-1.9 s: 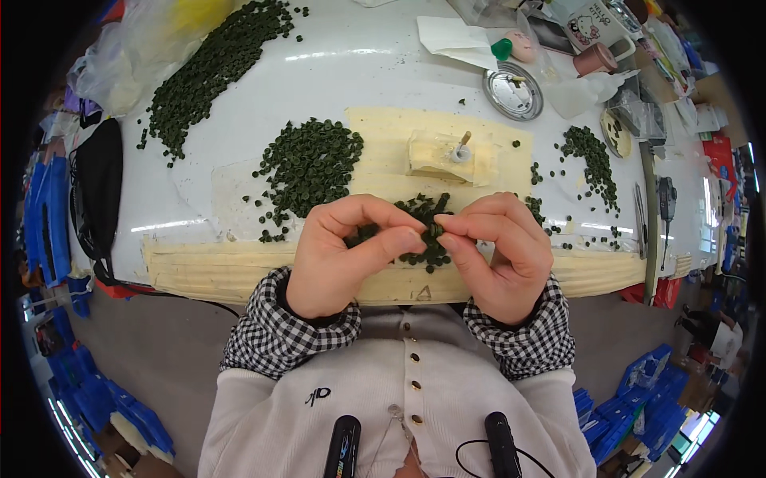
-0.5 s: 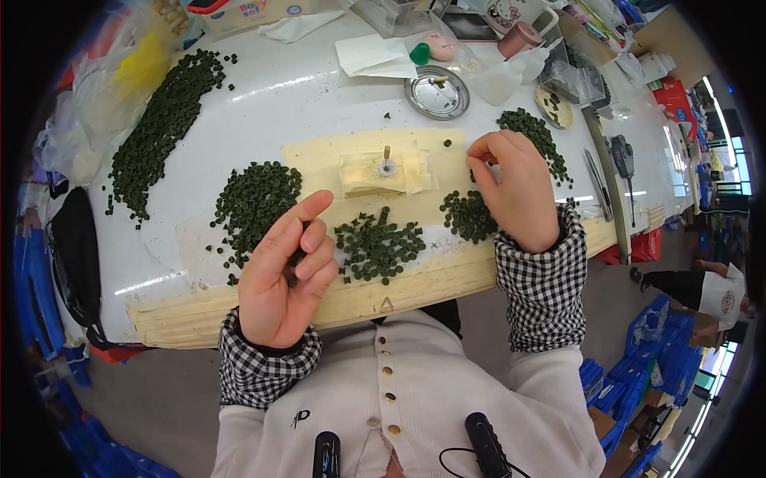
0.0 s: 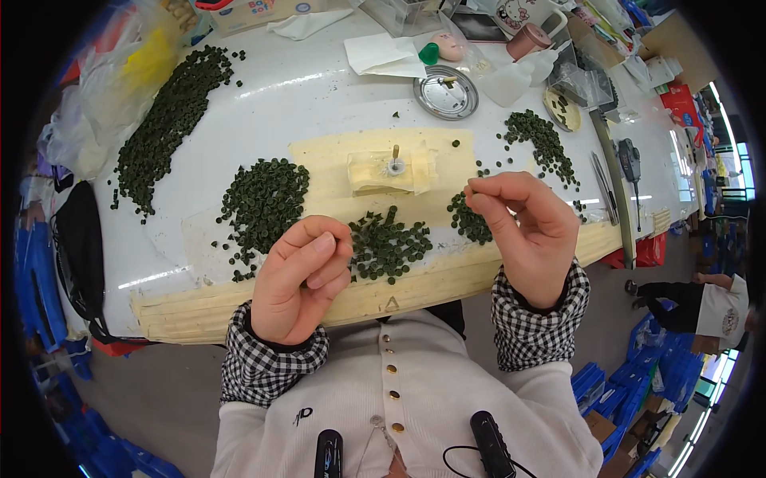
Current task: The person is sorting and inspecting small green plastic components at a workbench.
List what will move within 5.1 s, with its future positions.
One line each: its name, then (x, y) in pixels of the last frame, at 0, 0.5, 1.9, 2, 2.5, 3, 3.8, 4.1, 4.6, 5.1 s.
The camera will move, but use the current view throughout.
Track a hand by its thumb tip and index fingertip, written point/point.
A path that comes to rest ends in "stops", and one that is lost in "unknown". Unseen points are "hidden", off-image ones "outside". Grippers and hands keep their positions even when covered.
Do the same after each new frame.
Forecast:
left hand: (323, 242)/(342, 225) (333, 240)/(348, 223) (331, 235)/(341, 248) (341, 247)/(345, 254) (353, 254)/(356, 240) (353, 251)/(351, 232) (344, 250)/(341, 234) (345, 244)/(345, 227) (334, 245)/(332, 232) (340, 251)/(335, 237)
right hand: (480, 200)/(476, 184) (393, 243)/(387, 227) (370, 260)/(363, 240) (372, 260)/(371, 244) (378, 253)/(375, 234) (382, 256)/(374, 231) (379, 258)/(365, 229) (382, 253)/(368, 227) (376, 262)/(364, 235) (512, 366)/(510, 327)

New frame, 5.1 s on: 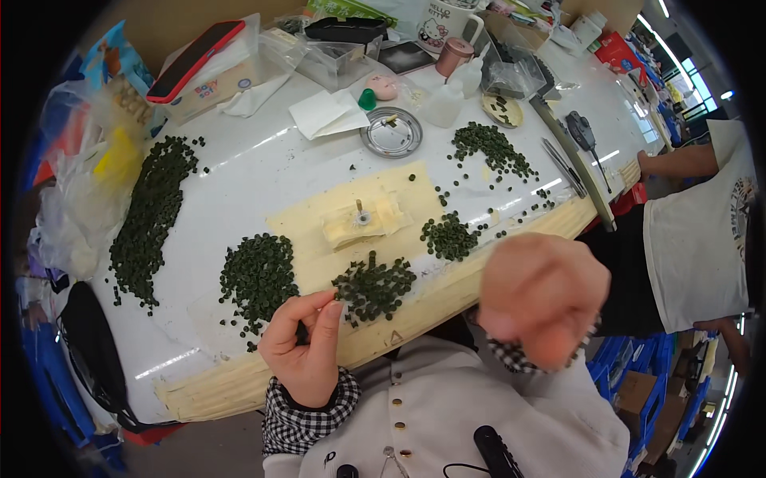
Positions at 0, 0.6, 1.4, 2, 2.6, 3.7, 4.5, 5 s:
small green plastic component: (339, 296) (351, 292) (345, 286) (351, 287) (357, 285) (350, 277) (358, 276) (356, 273)
left hand: (336, 304)/(328, 293) (347, 303)/(341, 290) (340, 299)/(336, 285) (345, 301)/(339, 283) (349, 298)/(345, 281) (340, 293)/(336, 278) (348, 289)/(344, 272) (346, 288)/(341, 273)
right hand: (500, 359)/(489, 327) outside (462, 412)/(449, 404) (388, 311)/(361, 285) (390, 305)/(364, 284) (381, 296)/(357, 271) unknown

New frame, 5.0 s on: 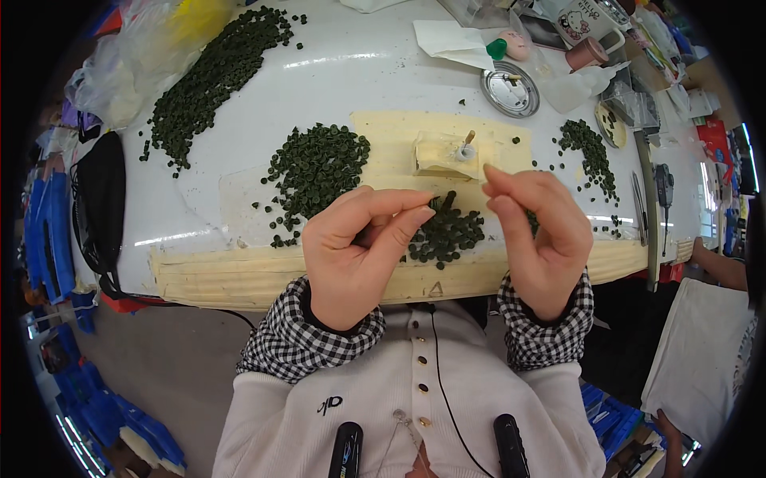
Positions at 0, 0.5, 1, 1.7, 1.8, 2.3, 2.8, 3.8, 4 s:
needle tool with brown handle: (468, 139) (475, 143) (470, 186) (494, 138) (483, 141) (477, 142) stops
right hand: (494, 199)/(489, 170) (499, 143)/(506, 134) (491, 176)/(476, 168) (516, 131)/(519, 128) (500, 136)/(506, 129) (468, 227)/(459, 195) (452, 235)/(442, 199) stops

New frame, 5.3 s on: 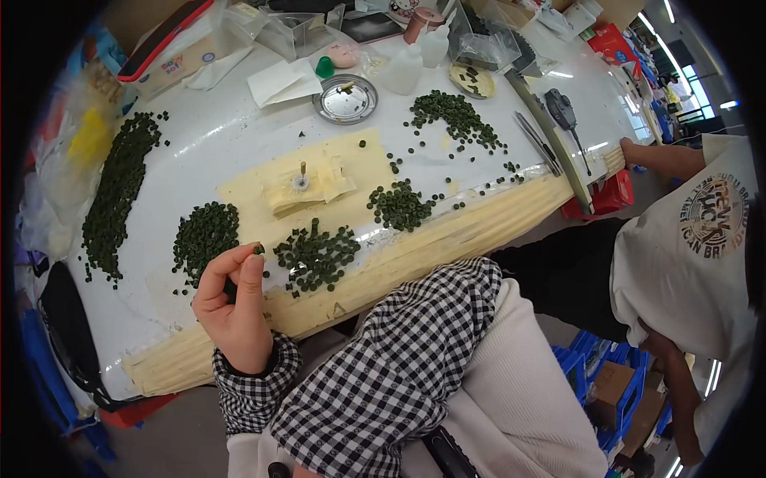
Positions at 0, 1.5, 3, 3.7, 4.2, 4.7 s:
small green plastic component: (259, 250) (283, 241) (291, 258) hidden hidden hidden
left hand: (251, 258)/(251, 247) (277, 256)/(272, 241) (253, 254)/(263, 224) (231, 257)/(249, 250) (227, 258)/(247, 233) (242, 262)/(253, 233)
right hand: outside (319, 262)/(289, 240) (314, 266)/(301, 251) (363, 199)/(359, 185) (409, 159)/(410, 153) (429, 148)/(424, 137)

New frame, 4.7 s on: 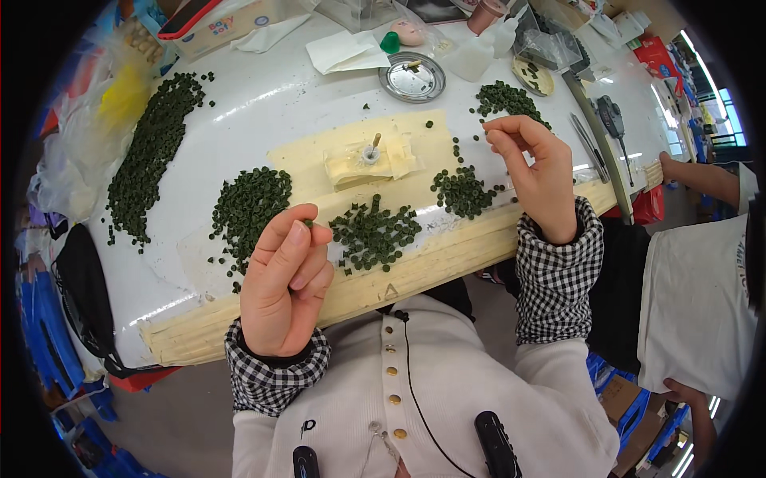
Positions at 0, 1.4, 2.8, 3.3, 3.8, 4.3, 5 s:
small green plastic component: (308, 223) (365, 224) (357, 212) (357, 210) (361, 213) (363, 212) (354, 208)
left hand: (296, 232)/(311, 202) (346, 228)/(359, 227) (350, 229)/(344, 205) (347, 228)/(341, 203) (352, 229)/(349, 203) (353, 230)/(348, 202) (346, 224)/(341, 202)
right hand: (495, 138)/(491, 125) (378, 230)/(367, 210) (383, 235)/(361, 205) (384, 234)/(362, 204) (387, 237)/(364, 210) (389, 236)/(368, 207) (390, 143)/(392, 131)

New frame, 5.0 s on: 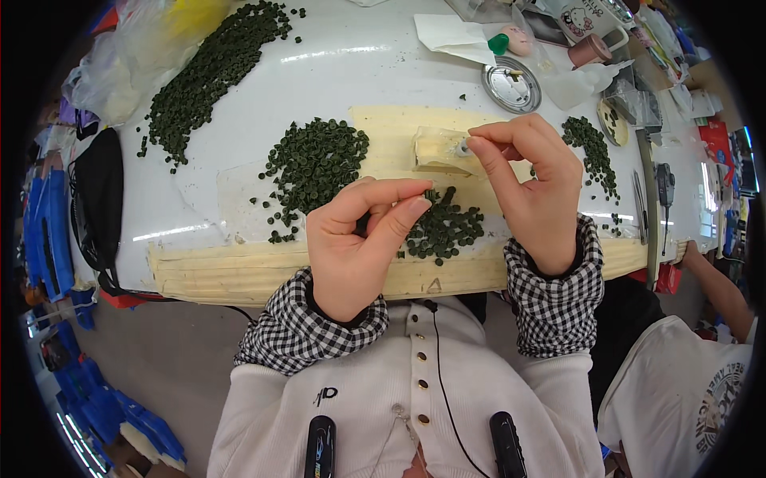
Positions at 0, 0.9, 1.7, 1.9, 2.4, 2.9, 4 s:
needle tool with brown handle: (470, 139) (462, 179) (472, 136) stops
right hand: (485, 144)/(491, 133) (483, 174)/(475, 162) (464, 214)/(458, 186) (452, 225)/(442, 191) (453, 228)/(441, 198) (456, 225)/(446, 194) (548, 164)/(552, 160)

